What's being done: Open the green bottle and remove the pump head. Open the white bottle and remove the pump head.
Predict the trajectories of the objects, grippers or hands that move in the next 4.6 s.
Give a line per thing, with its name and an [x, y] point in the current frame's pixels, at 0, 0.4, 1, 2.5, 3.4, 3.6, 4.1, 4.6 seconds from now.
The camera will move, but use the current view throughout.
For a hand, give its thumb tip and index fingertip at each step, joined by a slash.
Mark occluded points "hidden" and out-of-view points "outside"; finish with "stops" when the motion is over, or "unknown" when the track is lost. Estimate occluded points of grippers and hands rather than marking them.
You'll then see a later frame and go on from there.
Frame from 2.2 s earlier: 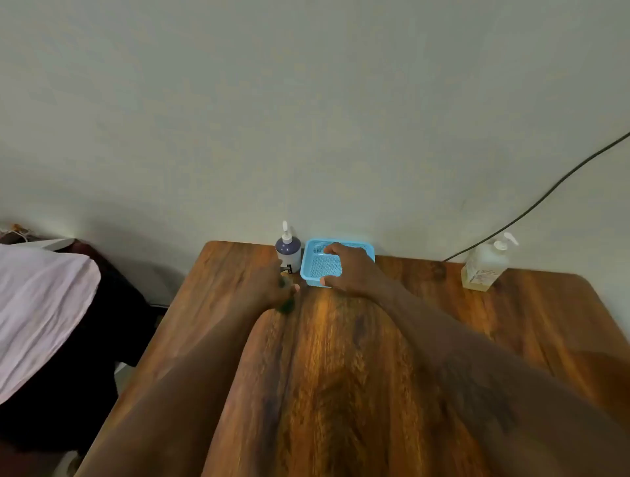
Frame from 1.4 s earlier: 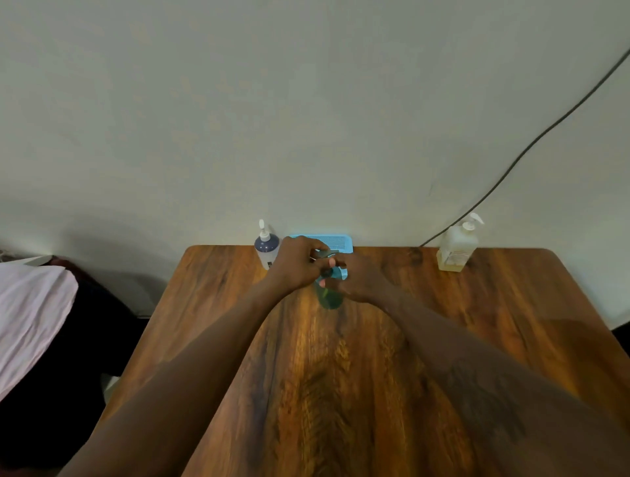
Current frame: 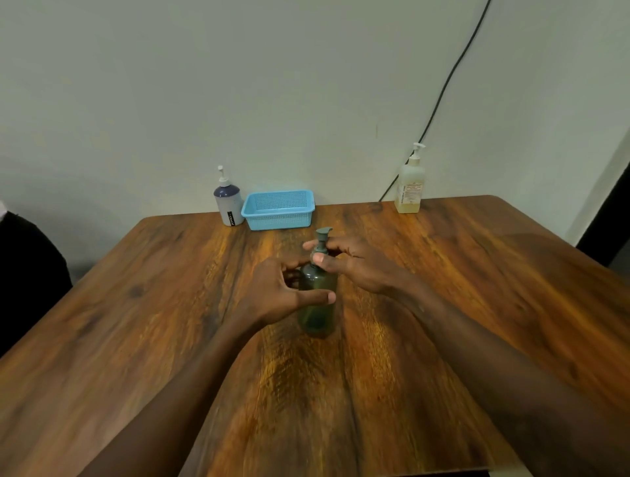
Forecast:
green bottle: [317, 300] [309, 299] [301, 301] [276, 297] [276, 291] stops
green pump head with yellow tube: [322, 242] [315, 244] [309, 254] [332, 242] [324, 307] stops
left hand: [330, 294]/[324, 267] [326, 295]/[311, 258] [313, 301]/[304, 260] [292, 300]/[268, 265] [313, 262]/[288, 221] [355, 234]/[336, 197] [399, 201]/[383, 180] [404, 187]/[405, 185]
right hand: [314, 256]/[307, 256] [313, 261]/[307, 252] [310, 270]/[298, 247] [325, 252]/[331, 228] [328, 278]/[333, 276] [352, 242]/[361, 239] [405, 192]/[423, 189] [404, 194]/[422, 169]

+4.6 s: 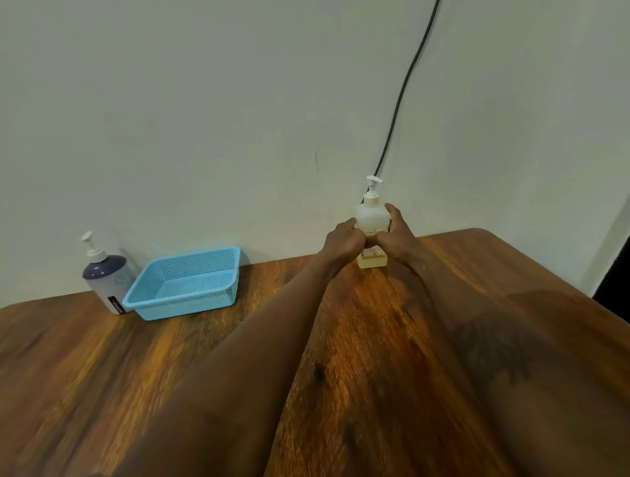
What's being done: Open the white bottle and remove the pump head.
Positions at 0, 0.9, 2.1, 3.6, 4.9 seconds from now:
white rectangular bottle: [372, 233] [342, 389] outside outside outside
white pump head with tube: [372, 191] [316, 304] outside [238, 451] [361, 476]
left hand: [360, 238]/[364, 232] [345, 413]/[326, 324] outside/[238, 414] outside/[257, 400] outside/[238, 389]
right hand: [363, 245]/[384, 207] [331, 394]/[333, 321] outside/[227, 413] [196, 464]/[254, 336] outside/[360, 452]

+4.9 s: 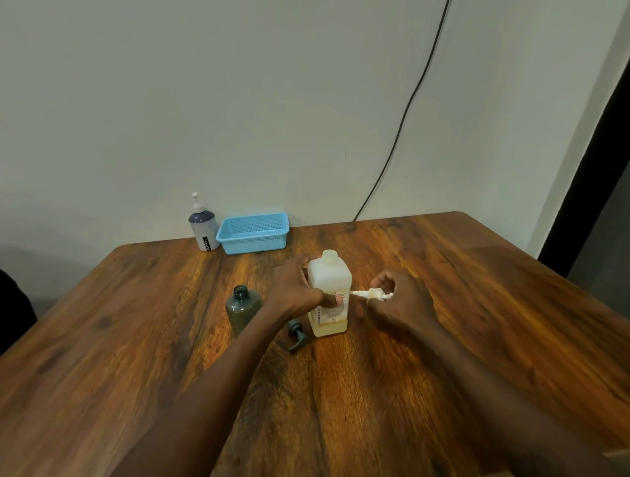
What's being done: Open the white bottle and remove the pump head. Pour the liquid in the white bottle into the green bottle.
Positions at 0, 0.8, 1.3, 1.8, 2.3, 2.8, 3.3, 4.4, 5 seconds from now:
green bottle: [243, 311] [243, 311] [243, 311] [251, 304] [269, 292] [269, 293] [272, 295] stops
white rectangular bottle: [330, 295] [333, 285] [316, 280] [311, 285] [317, 262] stops
white pump head with tube: [375, 294] [355, 321] stops
left hand: [335, 300]/[313, 260] [336, 296]/[320, 248] [275, 291]/[251, 243] [270, 310]/[245, 275] [289, 303]/[267, 261] [288, 303]/[268, 258] [291, 306]/[271, 260] [288, 310]/[268, 265] [290, 310]/[270, 266]
right hand: [367, 305]/[374, 291] [324, 312]/[333, 250] [300, 276]/[324, 241] [292, 296]/[310, 249] [307, 285]/[317, 234] [313, 279]/[315, 234] stops

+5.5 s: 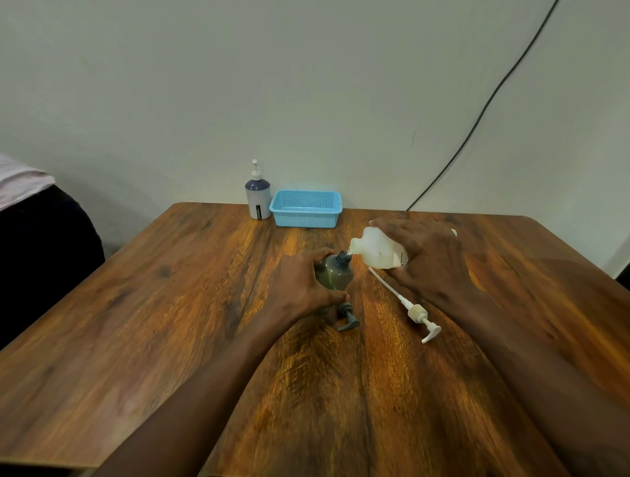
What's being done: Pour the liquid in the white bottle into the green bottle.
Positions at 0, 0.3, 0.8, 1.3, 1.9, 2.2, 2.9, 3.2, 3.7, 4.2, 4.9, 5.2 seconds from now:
left hand: [350, 293]/[333, 246] [349, 294]/[333, 247] [350, 296]/[333, 249] [350, 297]/[333, 249] [348, 297]/[332, 250] [348, 297]/[333, 250] [351, 299]/[334, 253] [353, 301]/[336, 254] [352, 302]/[335, 256] stops

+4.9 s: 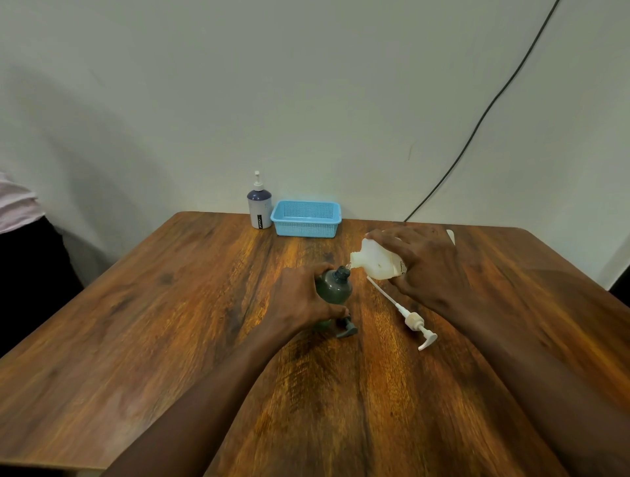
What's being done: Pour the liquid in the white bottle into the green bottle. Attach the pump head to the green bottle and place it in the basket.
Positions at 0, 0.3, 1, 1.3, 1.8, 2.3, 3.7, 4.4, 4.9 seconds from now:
green bottle: [333, 291] [334, 291] [320, 293] [312, 298] [310, 299] [306, 299] [302, 291] [324, 281] [323, 276]
green pump head with yellow tube: [345, 324] [345, 324] [345, 324] [345, 324] [345, 324] [334, 305] [323, 251] [342, 232] [337, 225]
white rectangular bottle: [381, 261] [382, 260] [383, 268] [374, 277] [372, 278] [372, 288] stops
left hand: [352, 309]/[336, 266] [353, 310]/[337, 267] [338, 304]/[325, 264] [331, 307]/[317, 270] [328, 310]/[311, 269] [324, 310]/[304, 268] [323, 305]/[303, 261] [345, 288]/[322, 247] [345, 282]/[322, 243]
right hand: [384, 274]/[375, 232] [383, 274]/[374, 233] [364, 269]/[388, 230] [362, 276]/[385, 240] [361, 276]/[387, 239] [329, 302]/[335, 297] [322, 261]/[322, 234] [317, 236]/[337, 233] [310, 232]/[334, 212]

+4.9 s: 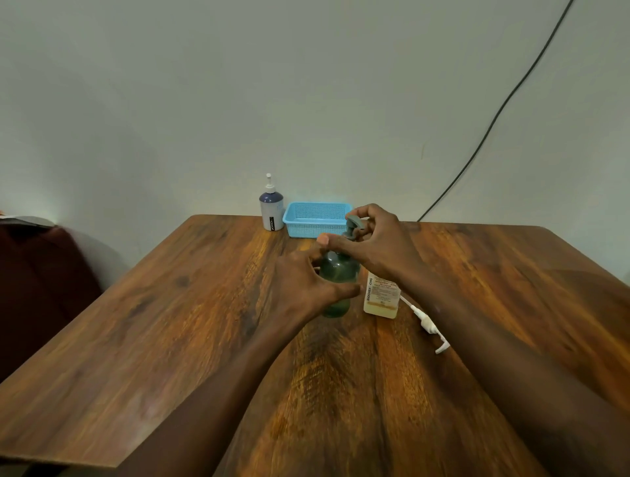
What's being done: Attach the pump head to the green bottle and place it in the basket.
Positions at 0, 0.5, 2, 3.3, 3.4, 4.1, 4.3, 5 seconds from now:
green bottle: [338, 278] [339, 271] [325, 231] [300, 187] [298, 190] [300, 207] stops
green pump head with yellow tube: [352, 228] [351, 224] [330, 187] [301, 158] [296, 164] [300, 186] stops
left hand: [360, 284]/[336, 245] [362, 273]/[334, 235] [346, 230]/[317, 202] [317, 186]/[298, 177] [314, 188]/[295, 180] [314, 213]/[296, 206] [303, 194]/[288, 203] [284, 209]/[270, 194]
right hand: [324, 235]/[347, 214] [324, 234]/[342, 205] [313, 200]/[329, 199] [292, 169]/[296, 151] [294, 173]/[290, 156] [300, 192]/[296, 183] [299, 193]/[292, 180] [305, 200]/[299, 173]

